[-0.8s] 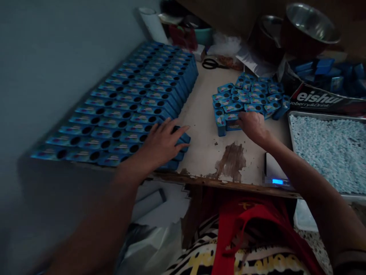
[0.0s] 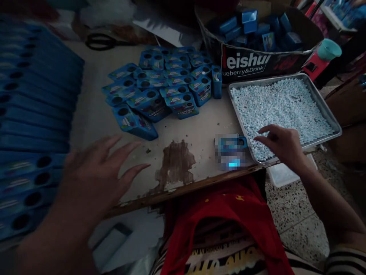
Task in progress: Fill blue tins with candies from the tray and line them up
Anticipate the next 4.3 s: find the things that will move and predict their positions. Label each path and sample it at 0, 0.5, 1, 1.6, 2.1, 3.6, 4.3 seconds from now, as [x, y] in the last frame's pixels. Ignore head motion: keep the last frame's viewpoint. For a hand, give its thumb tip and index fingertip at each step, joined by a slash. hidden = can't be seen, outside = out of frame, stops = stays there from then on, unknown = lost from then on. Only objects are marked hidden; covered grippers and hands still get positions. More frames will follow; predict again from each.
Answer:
blue candy tin: [232, 146] [232, 146] [232, 146] [245, 110] [257, 100] [231, 140] [231, 140]
left hand: [143, 165]/[147, 138] [166, 159]/[169, 149] [207, 156]/[203, 134] [234, 103]/[245, 104] [249, 92]/[255, 94] [180, 160]/[159, 142] [213, 155]/[205, 140]
right hand: [254, 137]/[256, 133] [261, 131]/[256, 126] [267, 130]/[267, 128] [258, 94]/[253, 107] [259, 104]/[254, 106] [264, 118]/[268, 118] [238, 130]/[242, 130]

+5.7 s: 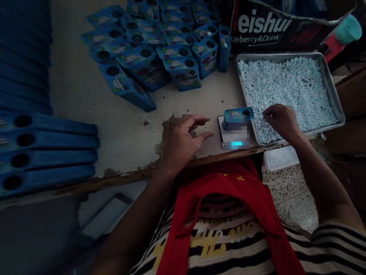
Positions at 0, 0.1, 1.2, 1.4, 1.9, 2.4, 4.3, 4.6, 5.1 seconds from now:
blue candy tin: [238, 118] [238, 118] [4, 58] [32, 88] [54, 105] [36, 104] stops
blue candy tin: [184, 72] [184, 72] [188, 71] [195, 74] [243, 121] stops
blue candy tin: [126, 86] [126, 86] [126, 86] [126, 86] [126, 86] [126, 86] hidden [176, 121] [176, 121]
blue candy tin: hidden hidden hidden hidden [205, 51] [205, 51] [205, 102] [202, 93] [202, 93]
bunch of blue candy tins: [160, 37] [160, 37] [160, 37] [160, 37] [160, 37] [160, 37] [177, 69] [182, 55] [182, 55]
left hand: [214, 131]/[208, 121] [213, 131]/[208, 120] [15, 65]/outside [36, 90]/[37, 65] [71, 104]/[56, 82] [29, 3]/[69, 34] unknown
right hand: [265, 117]/[262, 118] [267, 114]/[266, 113] [196, 74]/[198, 75] [203, 73]/[205, 79] [250, 122]/[248, 127] [247, 29]/[250, 54] [143, 9]/[175, 35] outside [254, 114]/[252, 107]

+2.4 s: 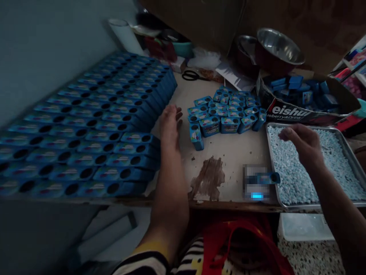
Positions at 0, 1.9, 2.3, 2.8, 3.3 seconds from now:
blue candy tin: [196, 136] hidden [216, 165] stops
blue candy tin: [248, 123] [238, 152] [239, 148] stops
bunch of blue candy tins: [228, 109] [225, 127] [233, 123] stops
right hand: [282, 128]/[280, 135] [218, 98]/[229, 108] [223, 90]/[226, 91] [275, 168]/[273, 161] [296, 172]/[293, 170]

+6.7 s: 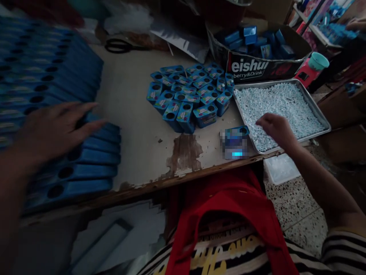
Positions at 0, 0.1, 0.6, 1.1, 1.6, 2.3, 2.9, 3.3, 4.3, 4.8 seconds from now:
blue candy tin: [97, 123] [95, 123] [83, 120] stops
blue candy tin: [236, 136] [236, 136] [236, 136] [236, 136] [241, 133] [257, 113] [252, 115] [239, 111] [85, 108] hidden
blue candy tin: [206, 115] [206, 115] [206, 115] [206, 115] [206, 115] [206, 115] [206, 115] [206, 115] [221, 115] [236, 138]
right hand: [254, 121]/[256, 125] [269, 109]/[274, 116] [267, 117]/[269, 115] [247, 121]/[252, 118] [257, 116]/[259, 107] [267, 106]/[264, 114] [264, 112]/[261, 110] [266, 110]/[262, 107] [225, 114]/[225, 116] [245, 139]/[241, 135]

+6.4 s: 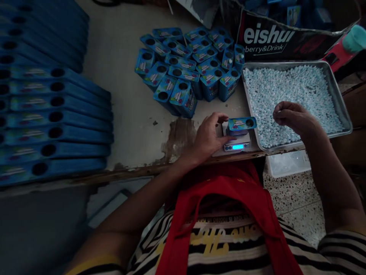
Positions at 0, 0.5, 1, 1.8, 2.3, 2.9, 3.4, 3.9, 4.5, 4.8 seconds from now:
blue candy tin: [241, 125] [241, 125] [239, 117] [84, 64] [86, 70] [69, 63] stops
blue candy tin: [182, 98] [182, 98] [182, 98] [190, 97] [239, 125] [240, 124] [240, 124] [241, 123] [277, 83] [270, 90]
left hand: [236, 135]/[227, 119] [243, 134]/[241, 118] [241, 123]/[239, 109] [106, 65]/[84, 51] [88, 64]/[85, 52] [186, 128]/[192, 110] [227, 136]/[222, 111] [239, 136]/[235, 117] [271, 78]/[276, 87] [261, 80]/[268, 83]
right hand: [272, 115]/[277, 113] [246, 111]/[251, 116] [265, 100]/[266, 100] [198, 96]/[198, 99] [250, 126]/[249, 124] [263, 125]/[268, 121] [255, 112]/[252, 114] [265, 110]/[263, 108] [273, 89]/[267, 91] [269, 91]/[264, 93]

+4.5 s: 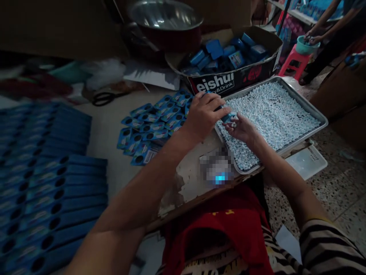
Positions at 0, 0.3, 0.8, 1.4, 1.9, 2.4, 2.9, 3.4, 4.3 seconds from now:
blue candy tin: [225, 115] [226, 119] [206, 145] [207, 158] [207, 158] [207, 158] [214, 147] [225, 129] [208, 160]
left hand: [221, 111]/[231, 114] [218, 113]/[226, 112] [211, 150]/[200, 139] [192, 174]/[179, 159] [170, 184]/[150, 168] [182, 179]/[172, 169] [216, 153]/[213, 143] [218, 127]/[227, 123] [208, 168]/[193, 152]
right hand: [237, 112]/[231, 117] [236, 114]/[230, 118] [232, 119]/[231, 115] [229, 118]/[233, 117] [214, 136]/[225, 138] [208, 140]/[223, 142] [226, 124]/[230, 127] [238, 121]/[235, 124] [241, 130]/[240, 125]

